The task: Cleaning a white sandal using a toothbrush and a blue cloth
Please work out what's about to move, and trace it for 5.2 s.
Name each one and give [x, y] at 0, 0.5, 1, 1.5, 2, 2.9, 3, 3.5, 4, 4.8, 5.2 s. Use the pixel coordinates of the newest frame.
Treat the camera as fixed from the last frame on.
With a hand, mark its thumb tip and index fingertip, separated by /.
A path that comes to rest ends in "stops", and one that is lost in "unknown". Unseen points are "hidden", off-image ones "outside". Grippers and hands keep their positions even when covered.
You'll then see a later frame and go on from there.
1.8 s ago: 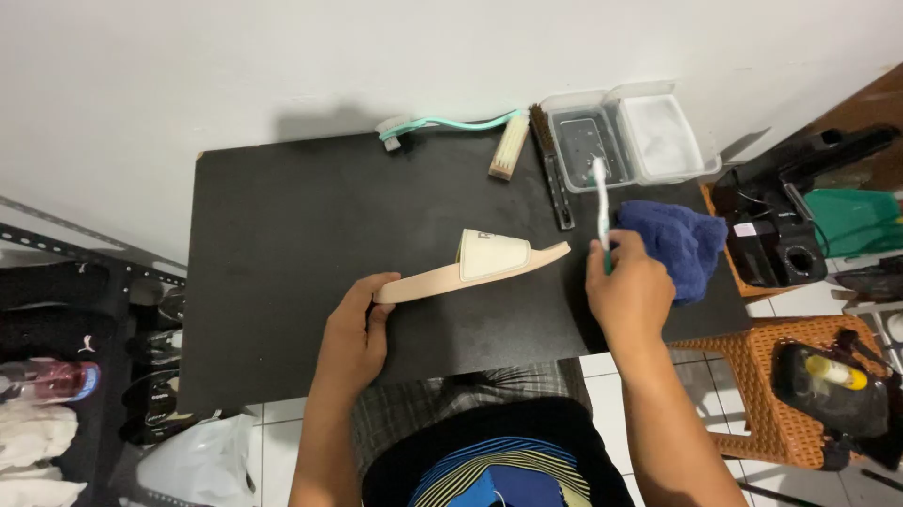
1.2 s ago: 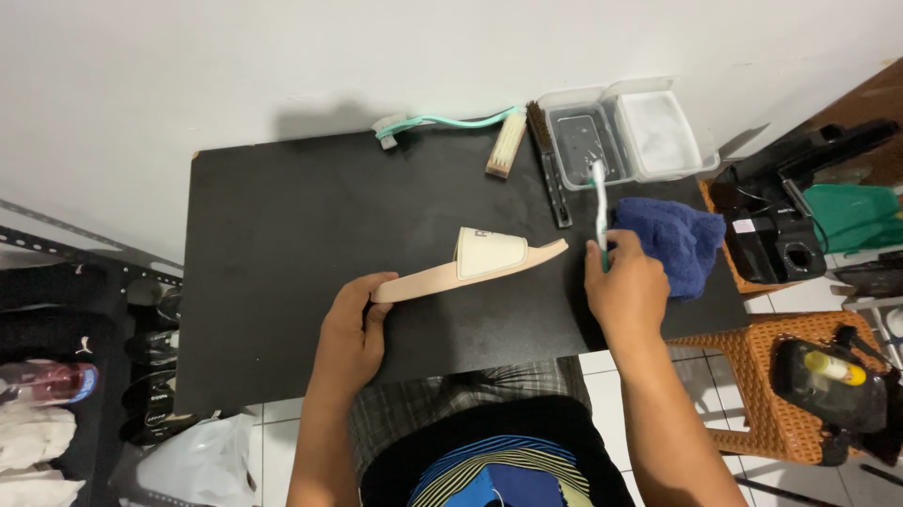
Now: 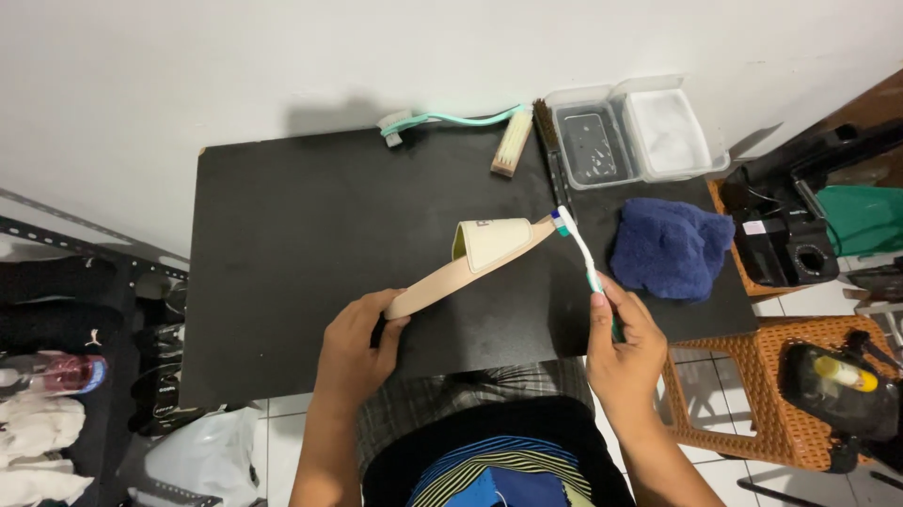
white toothbrush with teal grip: [588, 263] [564, 271] [471, 319] [465, 320] [475, 311] [489, 309] [529, 279] [538, 270] [584, 252] [586, 249] [483, 301]
left hand: [401, 317]/[403, 295] [401, 315]/[405, 294] [406, 318]/[403, 297] [406, 318]/[399, 298] [407, 318]/[403, 297] [403, 316]/[398, 283] stops
right hand: [599, 299]/[594, 276] [577, 307]/[574, 283] [489, 361]/[489, 327] [485, 361]/[485, 327] [493, 353]/[493, 319] [511, 346]/[510, 315] [545, 318]/[549, 289] [550, 311]/[559, 282] [597, 289]/[599, 265] [594, 283]/[599, 256] [497, 335]/[496, 304]

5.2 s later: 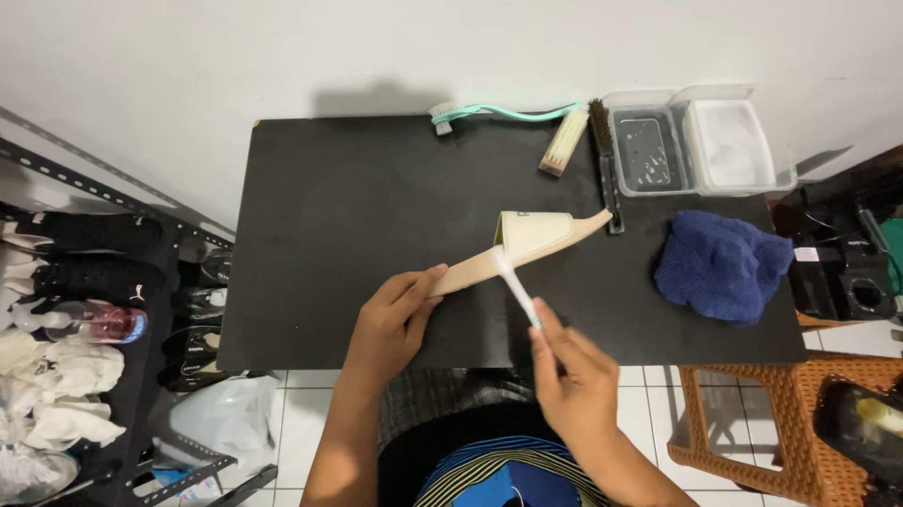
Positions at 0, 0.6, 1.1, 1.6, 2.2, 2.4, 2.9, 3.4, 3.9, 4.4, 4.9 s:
white toothbrush with teal grip: [525, 300] [473, 309] [525, 294] [619, 255] [591, 269] [623, 256] [636, 253] [569, 270] [488, 294] [458, 317] [574, 267]
left hand: [432, 295]/[442, 268] [435, 301]/[420, 264] [436, 298]/[440, 267] [435, 297]/[441, 268] [435, 297]/[441, 267] [435, 296]/[440, 268] [436, 298]/[442, 268] [438, 295]/[442, 267] [438, 298]/[436, 269] stops
right hand: [535, 336]/[539, 304] [495, 348]/[513, 386] [542, 338]/[543, 304] [626, 298]/[635, 267] [605, 315]/[610, 283] [623, 305]/[639, 270] [643, 291]/[652, 260] [584, 314]/[584, 283] [512, 340]/[506, 307] [483, 360]/[472, 340] [586, 314]/[595, 280]

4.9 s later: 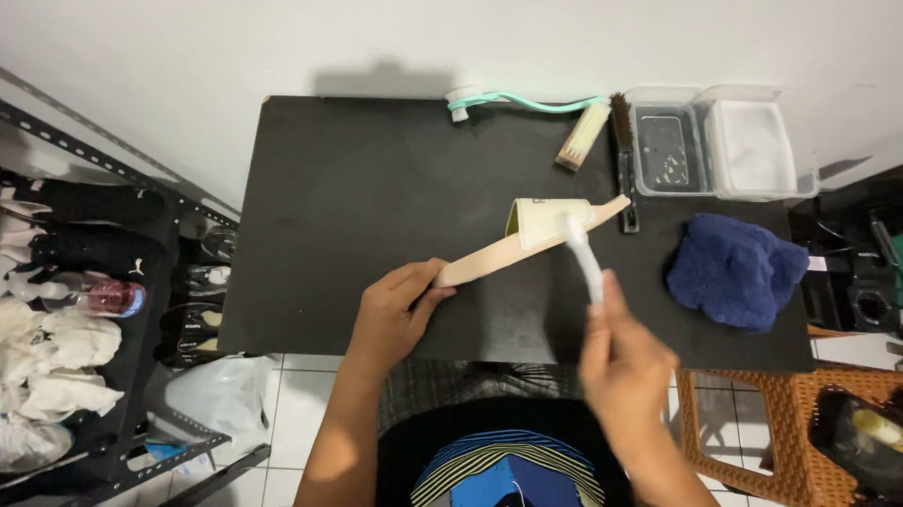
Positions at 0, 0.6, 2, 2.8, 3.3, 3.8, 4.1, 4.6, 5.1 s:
white toothbrush with teal grip: [590, 266] [645, 248] [501, 291] [536, 280] [591, 259] [608, 255] [622, 254] [570, 267] [503, 292]
right hand: [599, 315]/[611, 281] [652, 288]/[649, 260] [531, 341]/[520, 304] [549, 324]/[552, 288] [607, 308]/[609, 277] [619, 305]/[627, 266] [631, 299]/[639, 264] [587, 313]/[577, 309] [536, 337]/[517, 322]

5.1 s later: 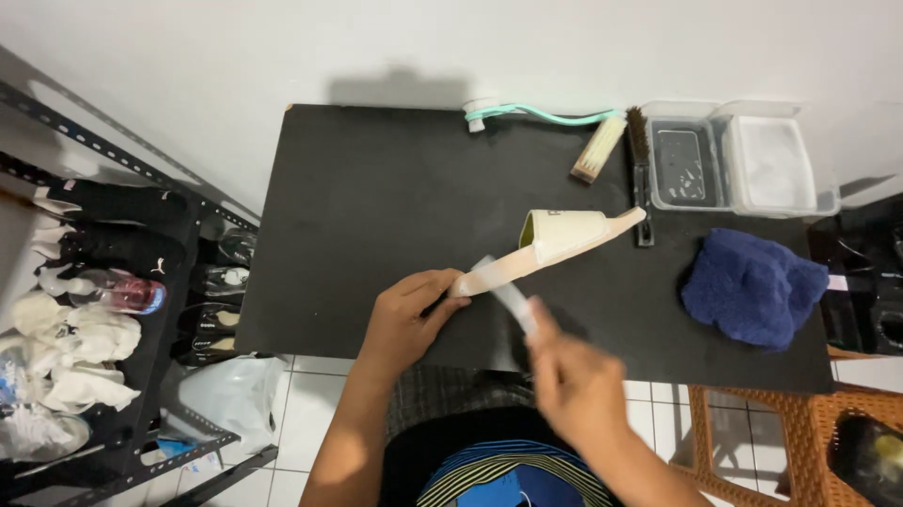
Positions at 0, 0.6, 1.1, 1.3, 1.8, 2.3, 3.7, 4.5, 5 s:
white toothbrush with teal grip: [515, 301] [527, 309] [644, 240] [620, 255] [526, 300] [495, 322] [648, 222] [653, 225] [610, 248]
right hand: [547, 347]/[529, 332] [549, 350]/[542, 324] [652, 286]/[651, 255] [630, 301]/[628, 274] [548, 343]/[534, 344] [516, 364]/[513, 326] [656, 262]/[654, 234] [659, 270]/[659, 241] [624, 292]/[619, 266]

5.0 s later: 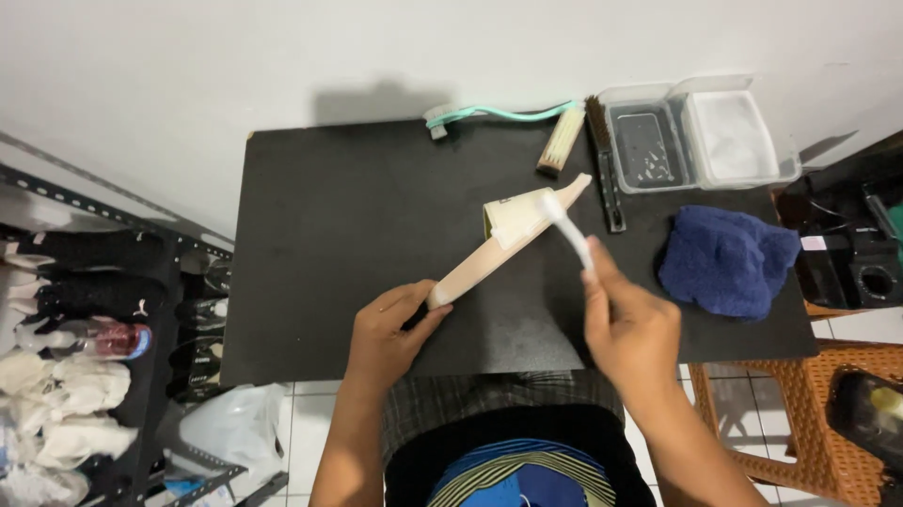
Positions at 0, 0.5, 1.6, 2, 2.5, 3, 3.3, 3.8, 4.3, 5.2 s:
cream-white slide sandal: [509, 235] [511, 236] [514, 235] [513, 237] [510, 237] [510, 237] [511, 236] [512, 236] [526, 260] [522, 259]
white toothbrush with teal grip: [577, 241] [512, 292] [524, 285] [742, 213] [767, 174] [764, 165] [768, 162] [769, 168] [767, 155] [767, 155]
blue cloth: [728, 261] [728, 261] [728, 261] [728, 261] [728, 261] [728, 261] [728, 261] [728, 261] [728, 261] [643, 239]
right hand: [596, 283]/[587, 257] [535, 330]/[530, 296] [550, 329]/[537, 299] [776, 252]/[749, 253] [787, 192]/[780, 177] [796, 181]/[779, 175] [803, 182]/[784, 169] [790, 184]/[783, 163] [690, 252]/[754, 212] [617, 247]/[626, 221]

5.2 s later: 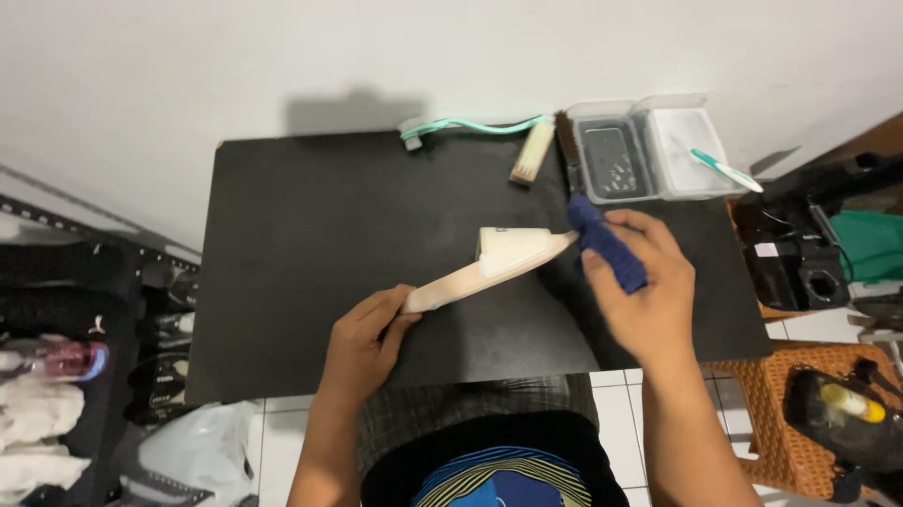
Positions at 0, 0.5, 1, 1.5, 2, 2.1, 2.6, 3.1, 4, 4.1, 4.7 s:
cream-white slide sandal: [495, 266] [485, 262] [499, 255] [492, 261] [501, 245] [497, 244] [487, 256] [486, 274] [487, 283] [490, 283] [477, 269]
blue cloth: [610, 245] [522, 264] [443, 298] [556, 247] [451, 296] [446, 295] [536, 233] [503, 243] [505, 251] [506, 248] [574, 296]
left hand: [416, 312]/[416, 289] [415, 309]/[415, 286] [412, 309]/[413, 282] [416, 308]/[415, 283] [402, 308]/[410, 280] [401, 309]/[410, 283] [421, 315]/[415, 289] [490, 369]/[476, 348] [464, 280]/[452, 248] [465, 292]/[446, 251] [466, 293]/[435, 232]
right hand: [586, 254]/[594, 229] [494, 300]/[499, 263] [420, 336]/[422, 296] [538, 267]/[538, 236] [406, 339]/[406, 309] [404, 339]/[402, 308] [519, 258]/[517, 228] [502, 278]/[487, 253] [519, 273]/[495, 270] [519, 269]/[492, 264] [580, 327]/[559, 307]

